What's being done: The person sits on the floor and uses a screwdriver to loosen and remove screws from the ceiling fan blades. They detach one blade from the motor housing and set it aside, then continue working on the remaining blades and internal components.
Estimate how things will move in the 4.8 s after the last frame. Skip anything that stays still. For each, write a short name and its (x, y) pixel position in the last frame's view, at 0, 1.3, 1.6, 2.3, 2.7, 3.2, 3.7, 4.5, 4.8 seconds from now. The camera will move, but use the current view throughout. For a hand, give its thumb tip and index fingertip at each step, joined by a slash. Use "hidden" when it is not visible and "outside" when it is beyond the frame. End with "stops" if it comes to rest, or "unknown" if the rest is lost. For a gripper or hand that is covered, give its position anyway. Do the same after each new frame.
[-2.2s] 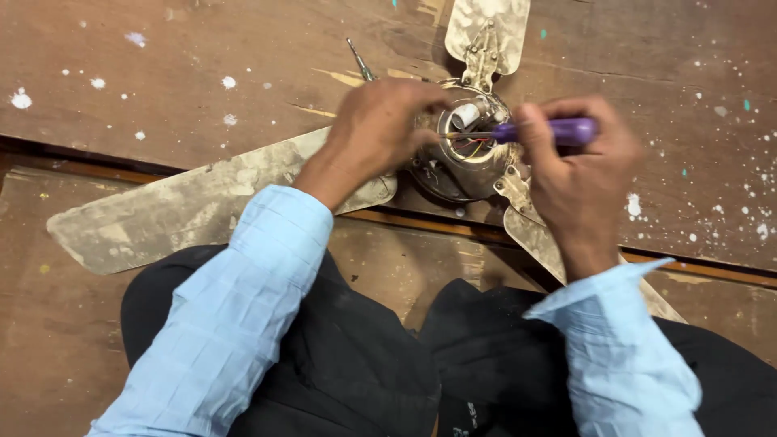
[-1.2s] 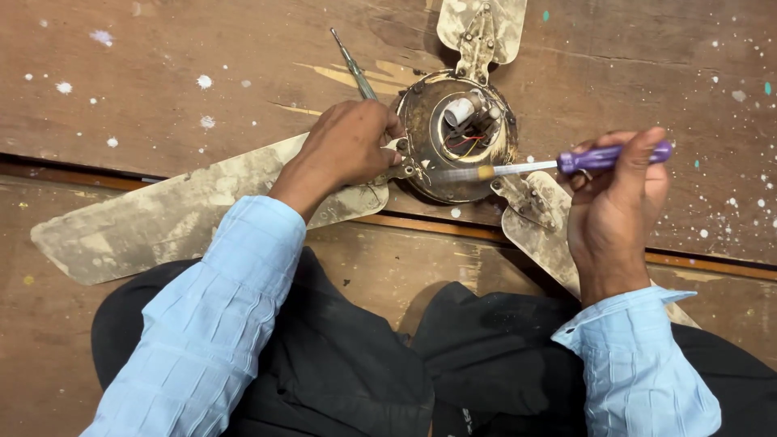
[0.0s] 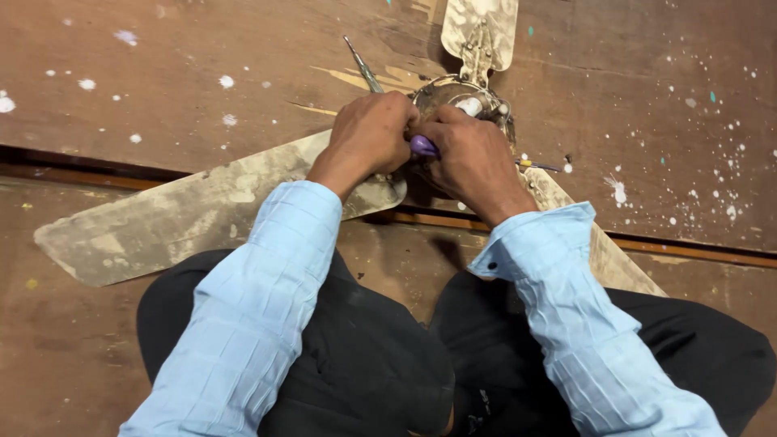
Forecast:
purple-handled screwdriver: (420, 144) (573, 144) (568, 144) (581, 137) (569, 175) (563, 177) (572, 170) (672, 190) (637, 180)
dirty cream fan blade with bracket: (212, 204) (256, 188) (258, 185) (265, 205) (273, 225) (203, 180) (209, 177) (221, 152) (221, 152)
left hand: (409, 146)/(411, 135) (415, 154)/(410, 127) (415, 133)/(410, 125) (406, 220)/(391, 116) (368, 194)/(372, 120) (323, 161)/(280, 33) (328, 150)/(283, 43) (489, 189)/(475, 181) (518, 234)/(521, 205)
right hand: (426, 150)/(418, 133) (563, 156)/(569, 145) (561, 156)/(565, 142) (575, 138)/(576, 134) (568, 171)/(566, 164) (559, 178)/(557, 171) (551, 161)/(562, 169) outside/(730, 165) (739, 146)/(692, 181)

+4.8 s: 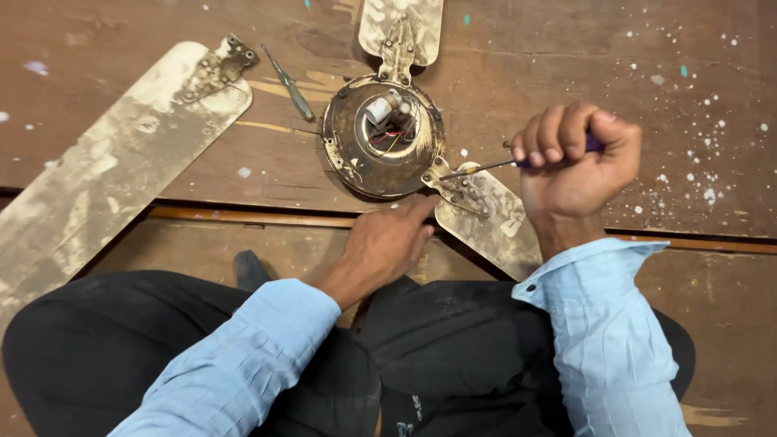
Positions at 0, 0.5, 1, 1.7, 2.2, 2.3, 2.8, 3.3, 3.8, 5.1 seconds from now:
purple-handled screwdriver: (522, 161) (496, 151) (488, 146) (481, 150) (476, 148) (476, 148) (476, 148) (476, 151) (478, 152) (466, 154)
left hand: (429, 229)/(432, 198) (432, 248)/(439, 194) (428, 248)/(440, 196) (427, 248)/(441, 194) (426, 248)/(440, 192) (426, 247)/(439, 192) (424, 247)/(439, 192) (431, 245)/(438, 191) (429, 246)/(439, 192) (448, 216)/(445, 242)
right hand: (612, 114)/(577, 157) (576, 111)/(546, 147) (559, 98)/(531, 140) (542, 109)/(520, 153) (533, 110)/(513, 155) (530, 111)/(511, 156) (532, 109)/(511, 153) (532, 113)/(517, 160) (532, 112)/(517, 159) (526, 120)/(500, 169)

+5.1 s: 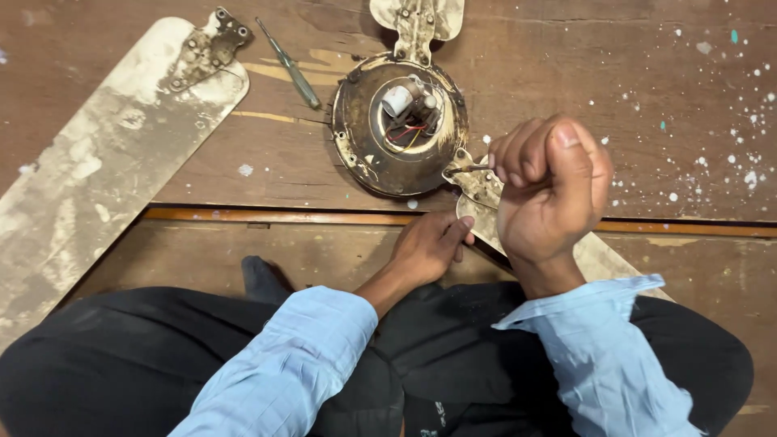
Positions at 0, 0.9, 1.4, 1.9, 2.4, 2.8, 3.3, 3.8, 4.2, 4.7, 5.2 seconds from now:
purple-handled screwdriver: (500, 165) (495, 161) (507, 154) (519, 151) (504, 164) (521, 153) (519, 158) (504, 175) (509, 163) (514, 161) (521, 161)
left hand: (470, 218)/(465, 243) (469, 223)/(463, 247) (470, 225)/(466, 249) (468, 225)/(465, 250) (470, 226)/(464, 251) (476, 227)/(450, 236) (481, 226)/(441, 176) (479, 225)/(435, 165) (476, 226)/(437, 159) stops
right hand: (573, 131)/(537, 182) (559, 100)/(543, 168) (597, 94)/(547, 144) (604, 87)/(572, 145) (565, 104)/(546, 161) (576, 87)/(543, 124) (495, 143)/(517, 121) (496, 187)/(510, 151) (500, 143)/(527, 135) (518, 134)/(532, 136) (526, 169)/(545, 141)

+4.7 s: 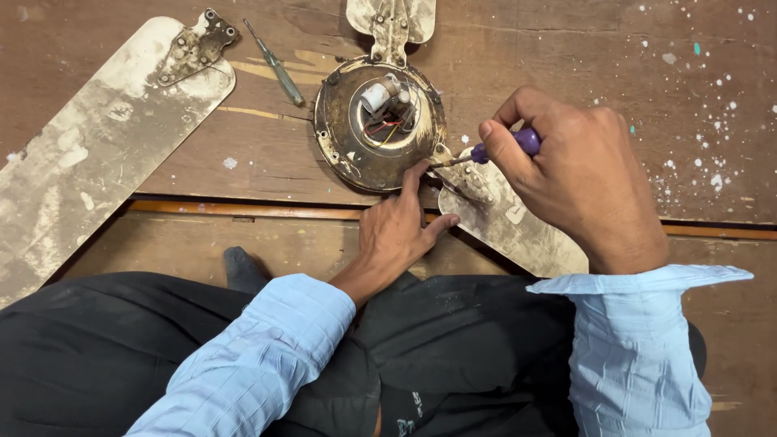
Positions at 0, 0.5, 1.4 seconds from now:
right hand: (486, 126)/(500, 130) (495, 160)/(512, 135) (498, 153)/(523, 145)

